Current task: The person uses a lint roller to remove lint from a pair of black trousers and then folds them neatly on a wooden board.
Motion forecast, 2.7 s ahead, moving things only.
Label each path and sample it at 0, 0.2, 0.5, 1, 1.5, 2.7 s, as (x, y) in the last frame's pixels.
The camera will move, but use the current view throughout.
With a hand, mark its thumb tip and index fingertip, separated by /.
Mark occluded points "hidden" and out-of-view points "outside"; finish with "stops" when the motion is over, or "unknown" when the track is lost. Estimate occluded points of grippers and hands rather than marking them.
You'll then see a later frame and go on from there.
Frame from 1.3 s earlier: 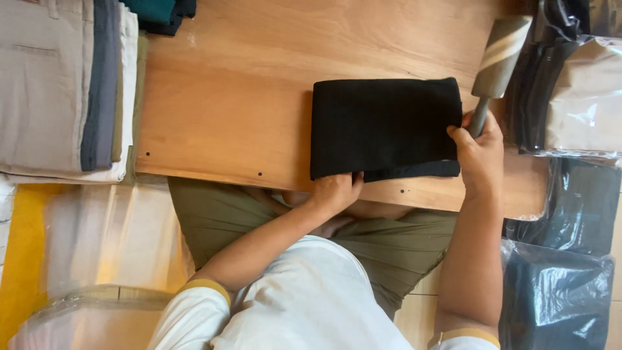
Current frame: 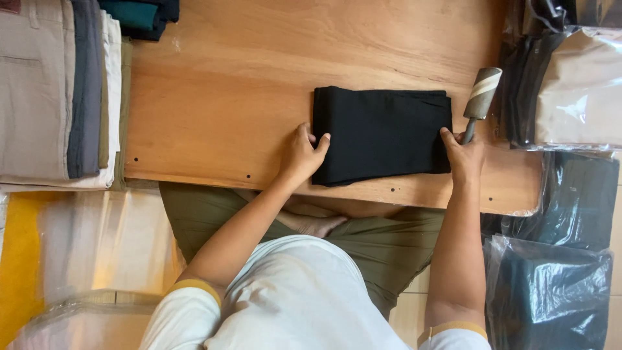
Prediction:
folded black trousers: (383, 135) (382, 135) (384, 135) (386, 133) (335, 148) (331, 145)
lint roller with gray handle: (480, 101) (481, 101) (484, 102) (491, 102) (420, 115) (351, 157)
left hand: (327, 138)/(307, 128) (331, 134)/(313, 131) (333, 127)/(312, 120) (337, 108)/(321, 102) (280, 132)/(266, 104) (274, 198)/(266, 180)
right hand: (445, 131)/(457, 143) (445, 131)/(458, 140) (447, 132)/(458, 140) (449, 132)/(459, 140) (405, 143)/(420, 155) (347, 197)/(356, 196)

